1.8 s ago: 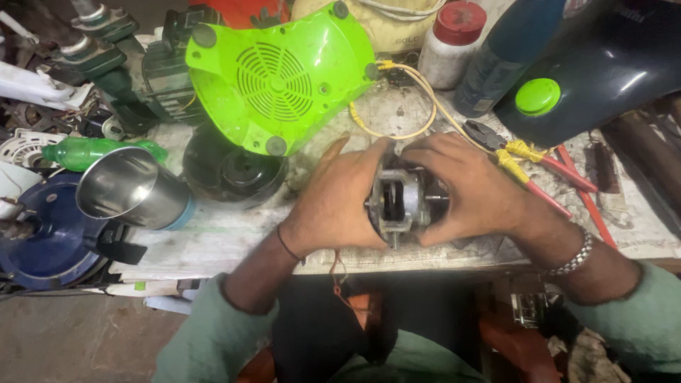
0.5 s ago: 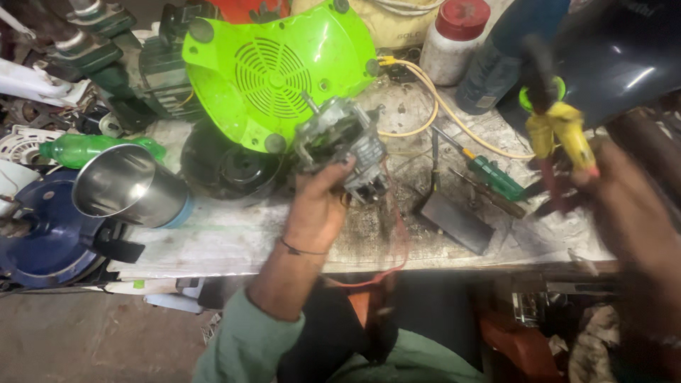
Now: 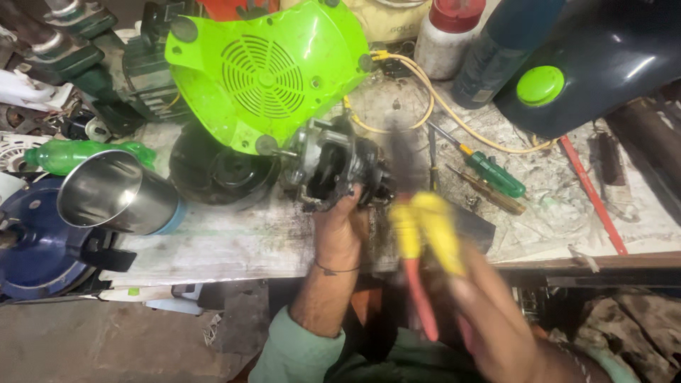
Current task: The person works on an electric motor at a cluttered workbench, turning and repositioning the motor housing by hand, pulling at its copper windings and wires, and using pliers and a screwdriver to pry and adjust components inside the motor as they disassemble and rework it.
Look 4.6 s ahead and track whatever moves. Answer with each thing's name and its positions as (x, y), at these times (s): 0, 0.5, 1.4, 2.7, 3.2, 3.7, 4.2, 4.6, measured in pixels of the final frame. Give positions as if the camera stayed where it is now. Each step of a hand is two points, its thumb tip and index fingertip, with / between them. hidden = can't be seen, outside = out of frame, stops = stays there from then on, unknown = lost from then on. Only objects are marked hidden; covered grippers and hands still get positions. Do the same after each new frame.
metal electric motor with wires: (336, 168) (329, 174) (378, 209) (379, 203) (368, 206) (377, 202) (367, 201) (378, 202)
pliers with red and yellow handles: (420, 221) (546, 207) (515, 156) stops
left hand: (357, 193)/(340, 160) (353, 199)/(327, 166) (391, 238)/(363, 135) (390, 235)/(369, 144) (358, 252)/(374, 161) (376, 226)/(379, 155) (360, 241)/(341, 150) (368, 235)/(364, 162)
right hand: (461, 274)/(429, 237) (548, 277)/(499, 250) (407, 244)/(386, 169) (428, 214)/(420, 194) (411, 207)/(417, 204) (410, 209)/(413, 197) (379, 227)/(375, 162) (394, 235)/(392, 173)

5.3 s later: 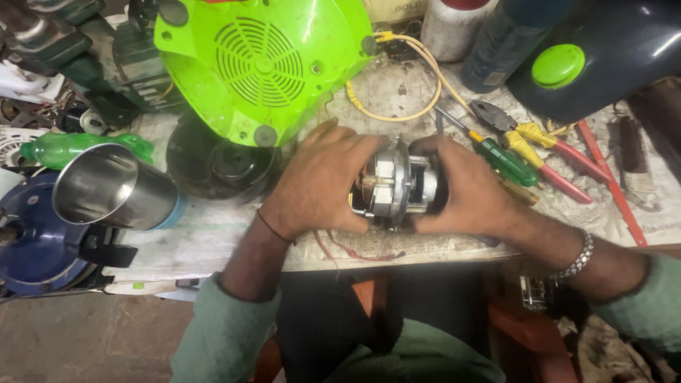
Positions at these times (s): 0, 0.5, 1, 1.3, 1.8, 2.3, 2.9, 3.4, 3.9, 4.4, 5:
metal electric motor with wires: (394, 185) (382, 184) (379, 178) stops
left hand: (370, 222)/(380, 143) (360, 224)/(371, 145) (361, 216)/(369, 139) (359, 215)/(365, 138) (360, 220)/(364, 152) (359, 220)/(360, 142) (364, 221)/(364, 142) stops
right hand: (408, 220)/(412, 151) (402, 219)/(403, 157) (407, 210)/(401, 154) (403, 207)/(394, 133) (404, 203)/(388, 149) (396, 198)/(391, 153) (396, 189)/(400, 157) (404, 205)/(391, 135) (399, 197)/(399, 119) stops

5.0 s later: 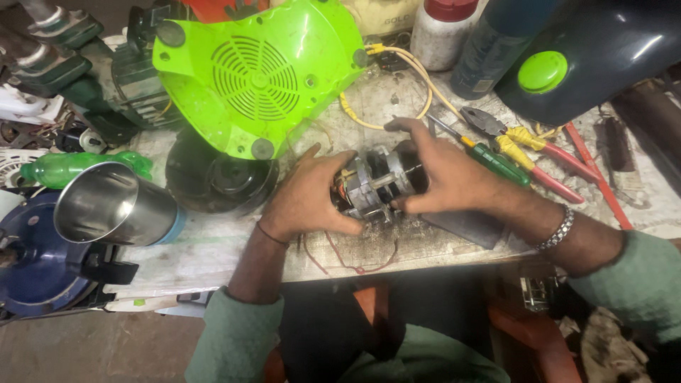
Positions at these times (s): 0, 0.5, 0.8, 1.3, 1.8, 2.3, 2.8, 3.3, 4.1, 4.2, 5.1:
metal electric motor with wires: (372, 183) (372, 182) (370, 181) (366, 176) (371, 156) (372, 156) (372, 158) (376, 160) (379, 150) (383, 145) (386, 141)
pliers with red and yellow handles: (519, 145) (519, 145) (519, 145) (519, 145) (519, 145) (519, 145) (519, 145) (516, 139) (533, 163) (483, 206) (455, 227)
left hand: (361, 228)/(358, 155) (359, 227)/(352, 151) (356, 224)/(352, 164) (351, 215)/(346, 126) (365, 195)/(355, 123) (359, 193)/(350, 133) (366, 198)/(355, 127) (369, 203)/(345, 124) (379, 187)/(351, 120) (381, 177)/(353, 113) (378, 180)/(361, 116)
right hand: (399, 201)/(393, 124) (394, 199)/(391, 116) (393, 200)/(381, 128) (382, 174)/(385, 141) (380, 118)/(398, 156) (377, 170)/(368, 101) (391, 171)/(387, 92) (506, 186)/(524, 157) (543, 192)/(525, 175) (493, 242)/(475, 211) (458, 230)/(445, 210)

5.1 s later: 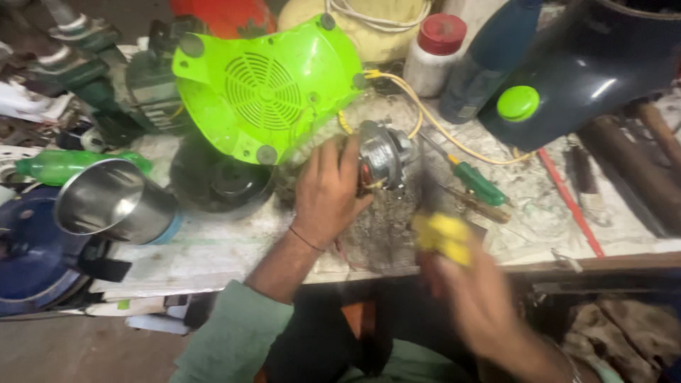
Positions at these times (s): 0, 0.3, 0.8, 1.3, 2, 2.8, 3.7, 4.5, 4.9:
metal electric motor with wires: (379, 157) (378, 167) (383, 195) (384, 197) (387, 195) (391, 199) (389, 203) (395, 206) (400, 194)
pliers with red and yellow handles: (442, 236) (509, 170) stops
left hand: (369, 194)/(357, 133) (374, 199)/(355, 136) (373, 227)/(362, 158) (375, 229)/(358, 159) (377, 223)/(364, 160) (383, 230)/(368, 161) (377, 237)/(366, 166) (374, 233)/(385, 160) (216, 240)/(180, 221)
right hand: (444, 241)/(432, 222) (508, 195)/(526, 179) (416, 223)/(414, 155) (407, 223)/(425, 147) (410, 221)/(426, 142) (411, 221)/(431, 140) (414, 231)/(425, 154) (419, 239)/(414, 167) (424, 223)/(428, 173)

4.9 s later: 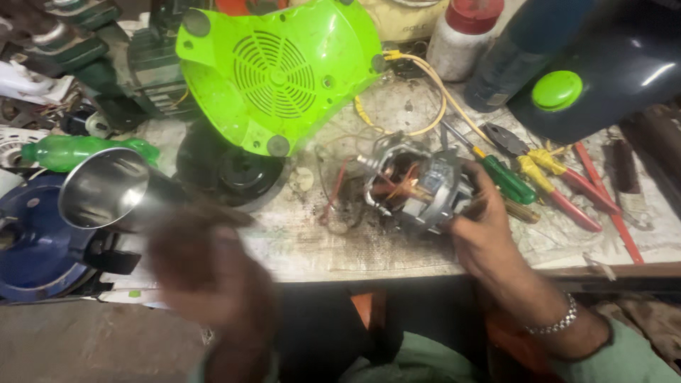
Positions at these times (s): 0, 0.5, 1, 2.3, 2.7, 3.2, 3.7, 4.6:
metal electric motor with wires: (417, 186) (391, 204) (392, 206) (399, 211) (401, 211) (394, 212) (393, 213) (403, 229)
left hand: (225, 236)/(188, 214) (406, 213)/(389, 178) (384, 212)/(380, 179) (401, 229)/(390, 186) (411, 232)/(398, 184) (407, 236)/(389, 185) (403, 236)/(388, 189) (404, 272)/(397, 204)
right hand: (441, 218)/(448, 164) (388, 250)/(440, 198) (382, 246)/(466, 192) (386, 254)/(488, 204) (386, 253)/(501, 213) (383, 252)/(482, 211) (380, 252)/(469, 218) (397, 265)/(477, 246)

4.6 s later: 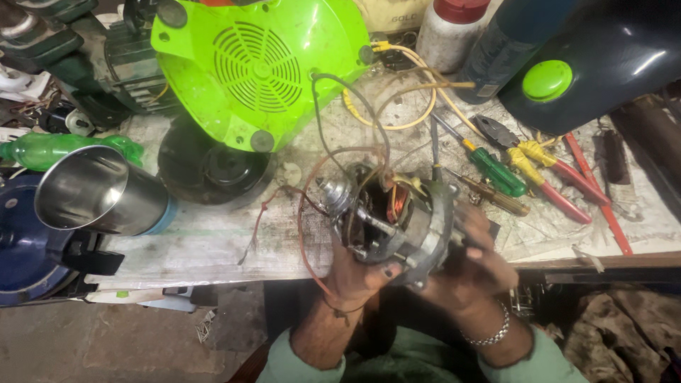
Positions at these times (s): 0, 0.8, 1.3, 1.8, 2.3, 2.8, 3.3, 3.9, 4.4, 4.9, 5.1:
metal electric motor with wires: (394, 223) (392, 241) (396, 247) (400, 243) (391, 242) (397, 247) (453, 223) (575, 245) (579, 251) (360, 176) (310, 176)
left hand: (395, 267)/(387, 199) (393, 280)/(389, 189) (401, 278)/(398, 188) (393, 282)/(394, 194) (396, 282)/(399, 193) (378, 297)/(399, 215) (465, 277)/(436, 189) (600, 300)/(537, 196) (614, 305)/(545, 208) (407, 216)/(352, 161) (347, 200)/(307, 156)
right hand: (388, 260)/(467, 240) (382, 285)/(469, 284) (390, 294)/(478, 295) (378, 286)/(485, 283) (380, 284)/(471, 286) (399, 304)/(477, 291) (439, 256)/(522, 223) (567, 268)/(614, 228) (570, 280)/(606, 248) (447, 260)/(465, 236) (444, 254)/(465, 229)

